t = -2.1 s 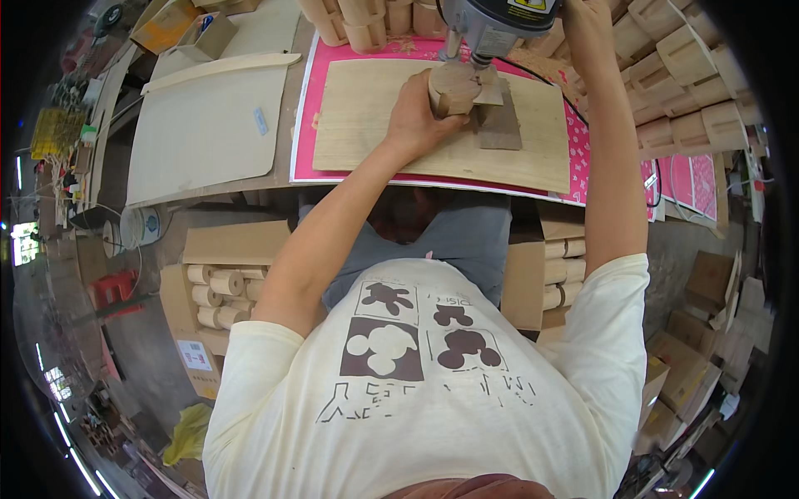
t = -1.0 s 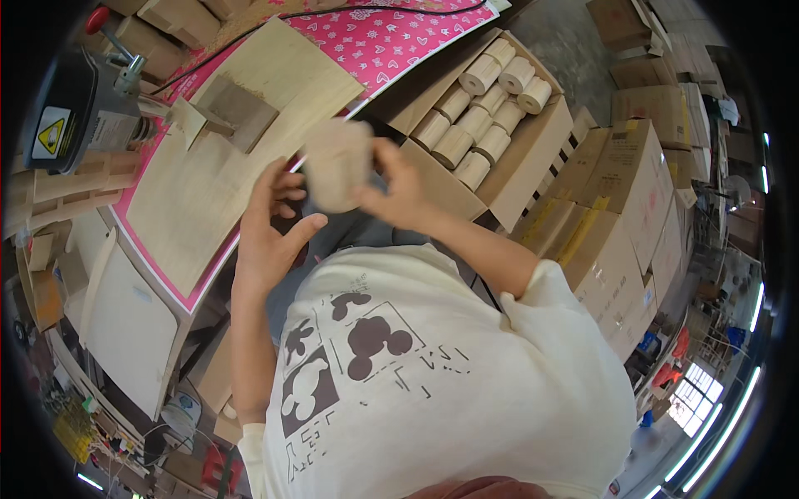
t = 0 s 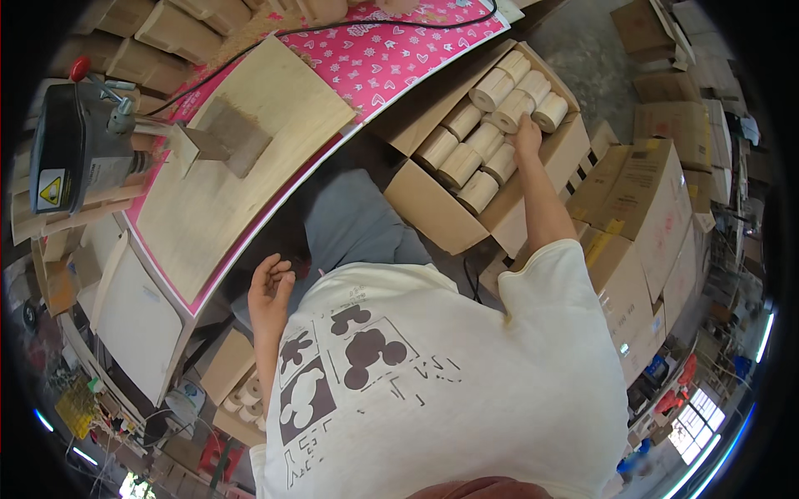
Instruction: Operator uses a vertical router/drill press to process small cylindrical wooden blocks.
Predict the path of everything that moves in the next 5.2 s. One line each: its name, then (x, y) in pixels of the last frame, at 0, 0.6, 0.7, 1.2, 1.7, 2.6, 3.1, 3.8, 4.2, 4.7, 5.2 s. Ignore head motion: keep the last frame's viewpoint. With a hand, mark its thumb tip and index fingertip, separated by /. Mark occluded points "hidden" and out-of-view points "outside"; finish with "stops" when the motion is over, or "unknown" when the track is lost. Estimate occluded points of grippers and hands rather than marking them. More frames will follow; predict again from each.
cylindrical wooden block: (229, 411) (229, 411) (229, 411) (252, 392) (236, 395) (168, 235) (166, 201) (174, 183) (172, 186) (172, 184) (178, 176)
drill press lever with red knob: (80, 70) hidden hidden hidden hidden hidden hidden hidden hidden hidden (144, 93)
left hand: (290, 276)/(277, 256) (239, 333)/(235, 326) (243, 359)/(242, 354) (247, 387)/(259, 391) (244, 403)/(240, 400) (204, 226)/(171, 209) (197, 198)/(164, 181) (202, 185)/(169, 166) (207, 187)/(171, 165) stops
right hand: (522, 115)/(518, 121) (369, 200)/(363, 192) (329, 223)/(324, 217) (291, 248)/(283, 246) (288, 268)/(280, 267) (306, 247)/(297, 244) (311, 249)/(302, 245) (289, 222)/(281, 222) (122, 17)/(128, 13) (74, 64)/(88, 71) (126, 110)/(121, 101)

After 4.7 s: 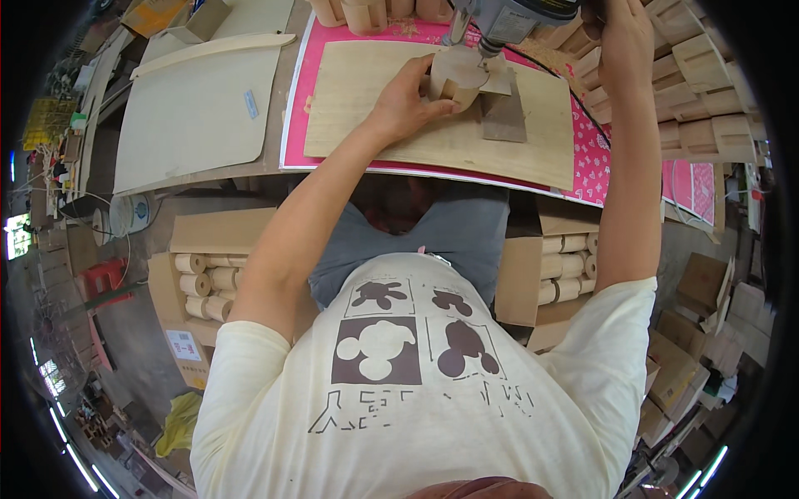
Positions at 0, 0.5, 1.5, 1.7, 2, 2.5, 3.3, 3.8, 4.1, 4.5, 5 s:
cylindrical wooden block: (457, 77) (459, 77) (439, 90) (439, 90) (447, 82) (457, 79) (468, 79) (461, 77) (460, 78) (456, 78) (423, 83)
left hand: (459, 109)/(439, 57) (459, 110)/(440, 57) (426, 146)/(405, 109) (428, 132)/(404, 87) (452, 115)/(432, 60) (458, 110)/(443, 56) (466, 109)/(455, 57) (458, 110)/(446, 58) (457, 108)/(445, 57) (456, 110)/(441, 58) (421, 116)/(395, 80)
right hand: outside (605, 62)/(594, 42) (536, 94)/(538, 87) (528, 96)/(531, 90) (530, 98)/(531, 91) (529, 98)/(531, 92) outside (603, 70)/(596, 43) outside (588, 34)/(573, 30) (542, 107)/(546, 97)

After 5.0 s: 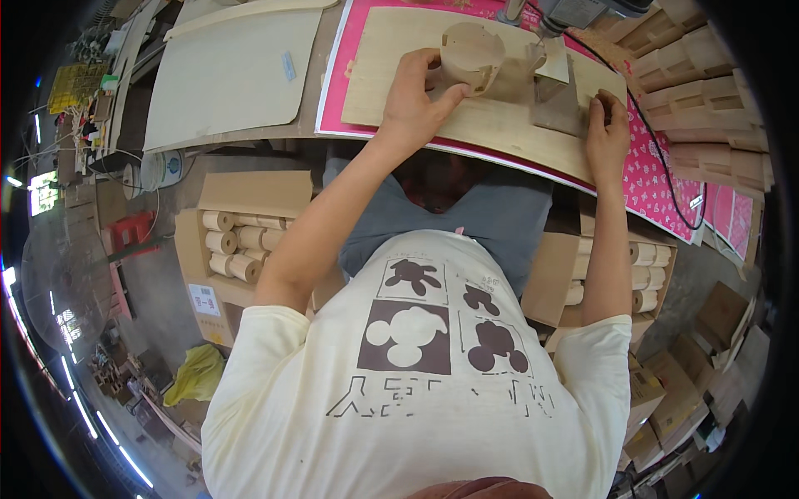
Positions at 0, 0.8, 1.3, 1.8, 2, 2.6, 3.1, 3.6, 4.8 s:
cylindrical wooden block: (472, 57) (479, 63) (500, 54) (507, 56) (509, 57) (511, 58) (513, 59) (510, 57) (494, 58)
left hand: (467, 92)/(441, 52) (472, 99)/(465, 30) (501, 87)/(481, 27) (514, 88)/(491, 26) (516, 90)/(490, 27) (517, 90)/(497, 28) (519, 91)/(498, 31) (517, 90)/(493, 29) (498, 89)/(485, 41)

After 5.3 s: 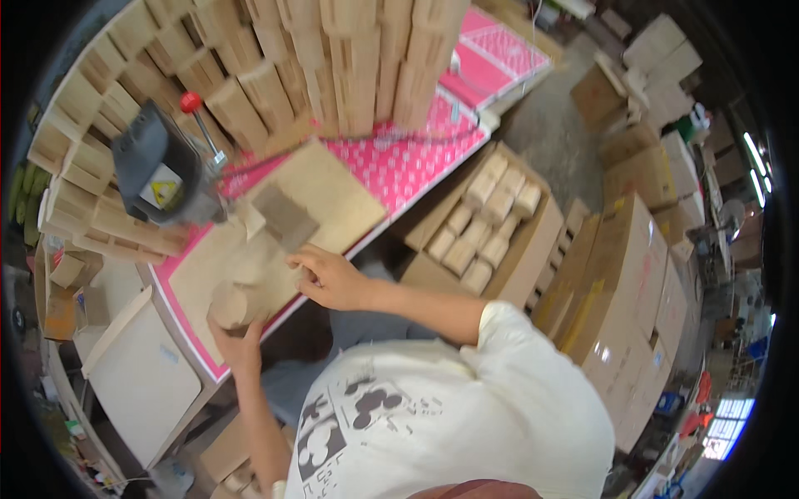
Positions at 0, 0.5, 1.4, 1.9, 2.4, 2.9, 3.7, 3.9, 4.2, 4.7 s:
cylindrical wooden block: (233, 307) (386, 268) (518, 220) hidden hidden hidden hidden hidden hidden (500, 232)
cylindrical wooden block: (283, 494) (283, 494) (283, 494) (283, 494) (283, 494) (283, 494) (290, 488) (289, 483) (239, 459) (200, 342)
left hand: (258, 316)/(219, 297) (365, 309)/(341, 267) (276, 295)/(271, 283) (284, 296)/(278, 282) (290, 351)/(277, 341) (308, 446)/(303, 454) (279, 489)/(283, 494) (281, 478)/(285, 486) (254, 461)/(237, 466) (214, 357)/(183, 339)
right hand: (300, 286)/(292, 263) (396, 287)/(396, 259) (507, 232)/(523, 223) (518, 230)/(526, 223) (396, 268)/(385, 262) (328, 321)/(318, 314) (331, 322)/(323, 318) (339, 321)/(330, 316) (330, 323)/(321, 318) (346, 337)/(337, 333)

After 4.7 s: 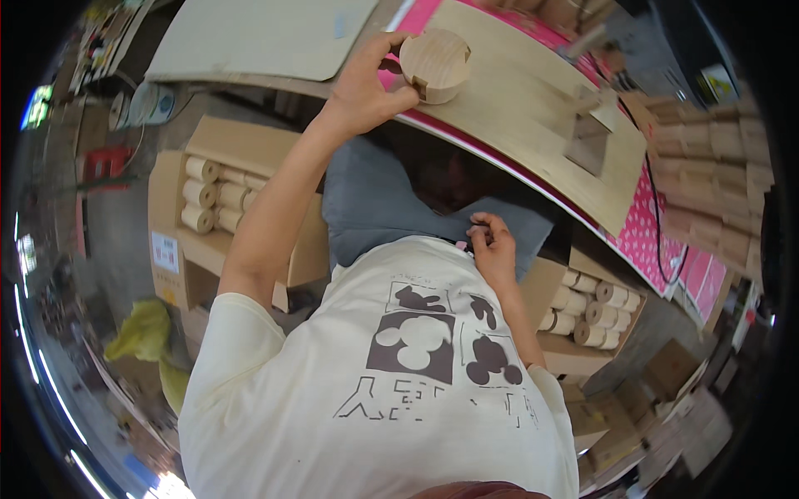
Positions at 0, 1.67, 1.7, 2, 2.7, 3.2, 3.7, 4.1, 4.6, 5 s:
cylindrical wooden block: (434, 65) (581, 96) (580, 96) (575, 93) (576, 93) (578, 94) (579, 94) (564, 83) (569, 83) (581, 94)
left hand: (411, 88)/(413, 38) (565, 124)/(560, 67) (567, 124)/(560, 67) (560, 121)/(553, 63) (564, 122)/(558, 66) (566, 126)/(559, 69) (565, 122)/(560, 66) (549, 116)/(538, 64) (541, 108)/(535, 44) (559, 120)/(557, 60)
right hand: (474, 230)/(473, 218) (475, 223)/(476, 213) (475, 222)/(476, 212) (603, 176)/(597, 167) unknown

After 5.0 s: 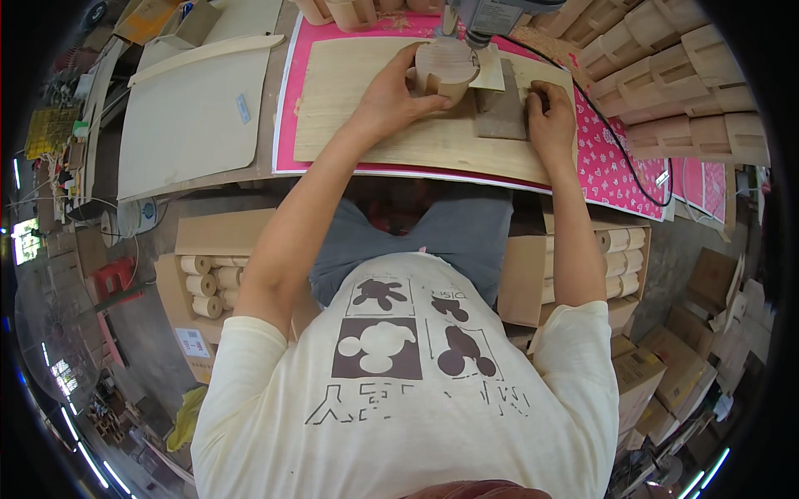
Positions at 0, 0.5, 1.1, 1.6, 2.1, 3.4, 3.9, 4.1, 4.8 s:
drill press lever with red knob: hidden hidden hidden (602, 62) hidden hidden hidden hidden (601, 37)
right hand: (533, 93)/(533, 85) (554, 61)/(546, 59) outside (604, 63)/(595, 33) outside (526, 101)/(526, 93) (550, 65)/(545, 63) outside (607, 22)/(580, 2)

